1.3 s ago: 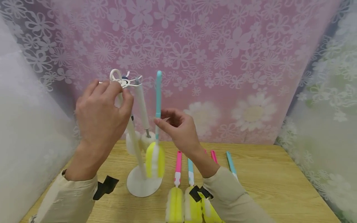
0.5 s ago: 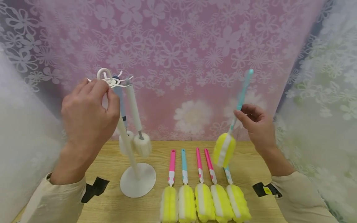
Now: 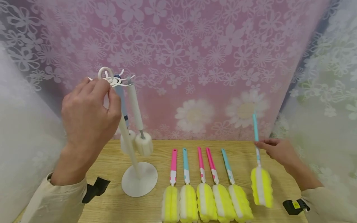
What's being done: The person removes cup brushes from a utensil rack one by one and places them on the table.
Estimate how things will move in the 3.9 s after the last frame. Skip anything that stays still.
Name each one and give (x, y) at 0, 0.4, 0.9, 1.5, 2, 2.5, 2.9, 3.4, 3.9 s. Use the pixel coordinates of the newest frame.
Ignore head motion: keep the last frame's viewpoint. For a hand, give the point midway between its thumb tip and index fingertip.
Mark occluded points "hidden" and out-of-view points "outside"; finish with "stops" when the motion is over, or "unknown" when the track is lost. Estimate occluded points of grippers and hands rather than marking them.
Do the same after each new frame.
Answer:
teal-handled yellow sponge brush: (259, 161) (252, 176) (246, 179) stops
white-handled white sponge brush: (139, 119) (139, 119) (139, 119) (139, 119) (139, 119) (139, 119) (139, 119) (132, 124) (132, 124)
left hand: (113, 93) (113, 93) (113, 93) (112, 91) (113, 85) (115, 89) (124, 87) stops
right hand: (259, 143) (251, 161) (243, 167) (246, 161) (236, 146) (208, 140) (175, 131) (140, 116) (138, 117)

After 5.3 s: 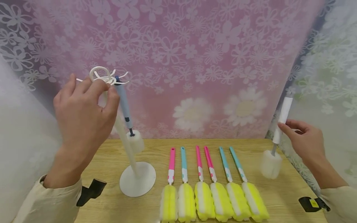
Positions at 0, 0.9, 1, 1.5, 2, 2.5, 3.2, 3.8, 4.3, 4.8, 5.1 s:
white-handled white sponge brush: (278, 136) (261, 176) (260, 176) (256, 180) stops
blue-handled white sponge brush: (127, 118) (127, 118) (127, 118) (127, 118) (127, 118) (127, 118) (127, 118) (127, 118) (124, 125) (123, 126) (129, 127)
left hand: (114, 89) (113, 89) (114, 89) (116, 88) (112, 88) (106, 91) (104, 90) (111, 90) (114, 88) stops
right hand: (282, 125) (258, 162) (256, 163) (253, 167) (260, 161) (236, 152) (196, 145) (149, 124) (126, 116) (127, 117) (135, 116)

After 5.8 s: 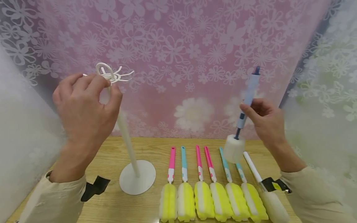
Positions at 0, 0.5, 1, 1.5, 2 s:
blue-handled white sponge brush: (244, 115) (290, 142) (283, 171) (275, 178) (272, 181)
right hand: (245, 106) (290, 131) (280, 154) (267, 165) (265, 171)

